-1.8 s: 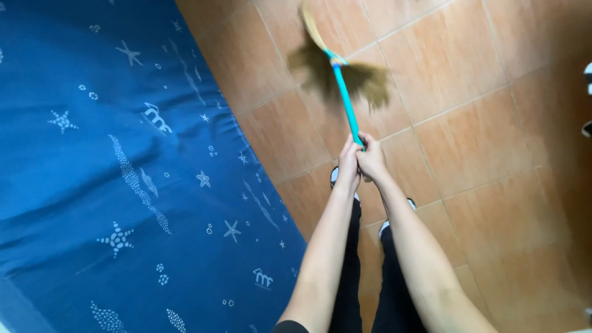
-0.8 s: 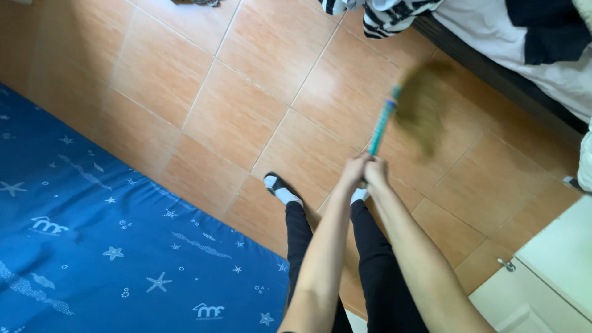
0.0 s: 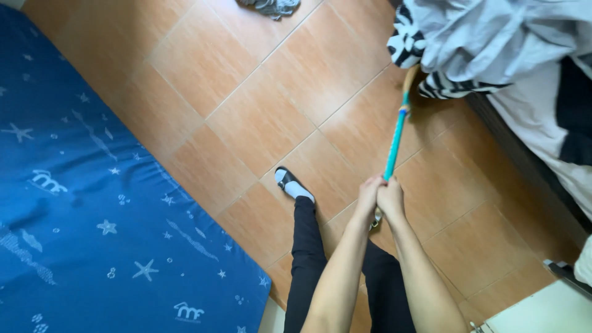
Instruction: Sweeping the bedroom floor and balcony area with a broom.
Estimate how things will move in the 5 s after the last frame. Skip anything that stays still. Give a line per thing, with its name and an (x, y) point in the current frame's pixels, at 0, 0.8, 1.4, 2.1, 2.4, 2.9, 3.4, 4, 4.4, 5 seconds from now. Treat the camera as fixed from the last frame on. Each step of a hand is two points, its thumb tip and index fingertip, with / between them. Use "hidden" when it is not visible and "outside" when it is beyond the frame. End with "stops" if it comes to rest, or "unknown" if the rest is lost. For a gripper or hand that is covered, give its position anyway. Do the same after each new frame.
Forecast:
grass broom with teal handle: (401, 122) (253, 97) (166, 50) (142, 143) outside (13, 8) outside outside outside outside
left hand: (383, 180)/(386, 173) (264, 195)/(262, 174) (198, 88)/(193, 86) (166, 121)/(170, 123) (168, 2)/(170, 1) (69, 29)/(77, 40) outside outside outside outside
right hand: (382, 183)/(383, 175) (272, 204)/(273, 193) (205, 93)/(198, 99) (191, 133)/(191, 140) (181, 15)/(182, 18) (60, 32)/(72, 31) outside outside outside outside

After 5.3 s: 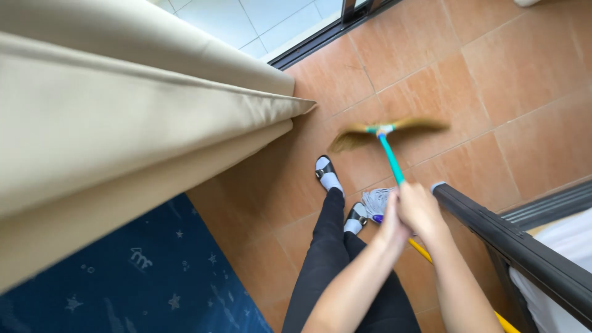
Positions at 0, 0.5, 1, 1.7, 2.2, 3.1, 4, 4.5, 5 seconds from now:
grass broom with teal handle: (386, 146) (304, 42) (290, 45) (283, 29) (390, 84) (496, 110) outside outside outside
left hand: (396, 188)/(409, 190) (340, 123)/(351, 122) (322, 106)/(322, 96) (329, 106)/(320, 92) (390, 162)/(388, 149) (454, 180)/(451, 166) outside/(578, 139) outside outside
right hand: (400, 195)/(404, 195) (346, 133)/(346, 111) (321, 108)/(321, 95) (326, 111)/(329, 95) (380, 174)/(385, 161) (447, 184)/(453, 180) (573, 153)/(572, 150) outside outside

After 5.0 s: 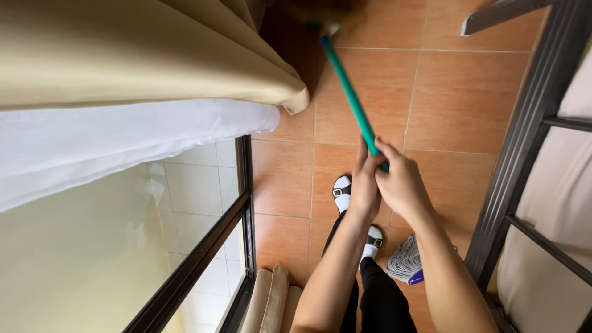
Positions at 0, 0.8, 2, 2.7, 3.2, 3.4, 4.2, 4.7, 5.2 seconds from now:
grass broom with teal handle: (332, 56) (292, 222) (278, 305) outside outside outside outside outside (427, 276)
left hand: (379, 156)/(365, 133) (332, 255)/(330, 240) outside outside outside outside outside outside outside/(413, 305)
right hand: (374, 164)/(373, 138) (331, 261)/(327, 245) outside outside outside outside outside outside outside/(418, 332)

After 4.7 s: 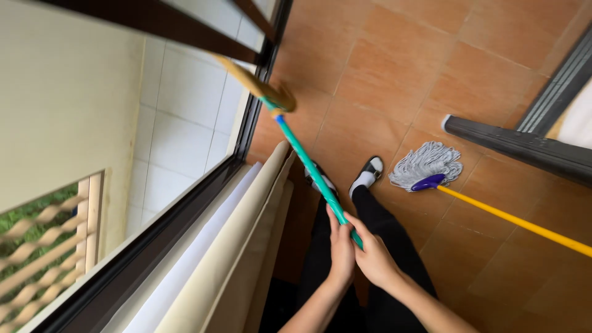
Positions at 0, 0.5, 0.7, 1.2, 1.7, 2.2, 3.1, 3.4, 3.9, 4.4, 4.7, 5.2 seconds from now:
grass broom with teal handle: (287, 131) (522, 85) (499, 98) (320, 124) (336, 125) (356, 110) (145, 135) (100, 151) (64, 180) (65, 244) (97, 217) (55, 125)
left hand: (347, 223)/(327, 203) (486, 164)/(473, 145) (476, 136)/(476, 136) (340, 173)/(340, 164) (396, 233)/(380, 210) (375, 147)/(379, 145) (197, 187)/(204, 169) (163, 191)/(174, 174) (121, 164)/(132, 161) (98, 217)/(116, 215) (103, 217)/(125, 218) (69, 142)/(98, 137)
right hand: (348, 240)/(347, 213) (470, 168)/(485, 159) (468, 138)/(475, 130) (349, 177)/(346, 165) (397, 248)/(398, 222) (361, 155)/(360, 153) (208, 185)/(203, 180) (165, 192)/(161, 189) (110, 175)/(111, 174) (92, 220)/(96, 223) (123, 198)/(126, 198) (110, 147)/(116, 141)

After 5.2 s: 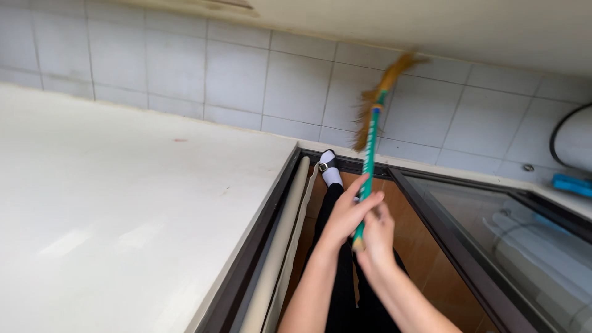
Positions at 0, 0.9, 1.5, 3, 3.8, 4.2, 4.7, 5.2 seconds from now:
grass broom with teal handle: (375, 122) (450, 140) (350, 92) (479, 139) outside outside outside outside
left hand: (379, 195)/(368, 175) (428, 192)/(422, 180) (360, 159)/(338, 142) (475, 175)/(454, 167) (586, 182)/(554, 144) (581, 201)/(549, 175) outside (587, 226)/(576, 229)
right hand: (366, 204)/(366, 193) (421, 188)/(422, 184) (335, 155)/(336, 147) (447, 171)/(444, 167) (554, 159)/(544, 153) (538, 183)/(531, 183) outside outside

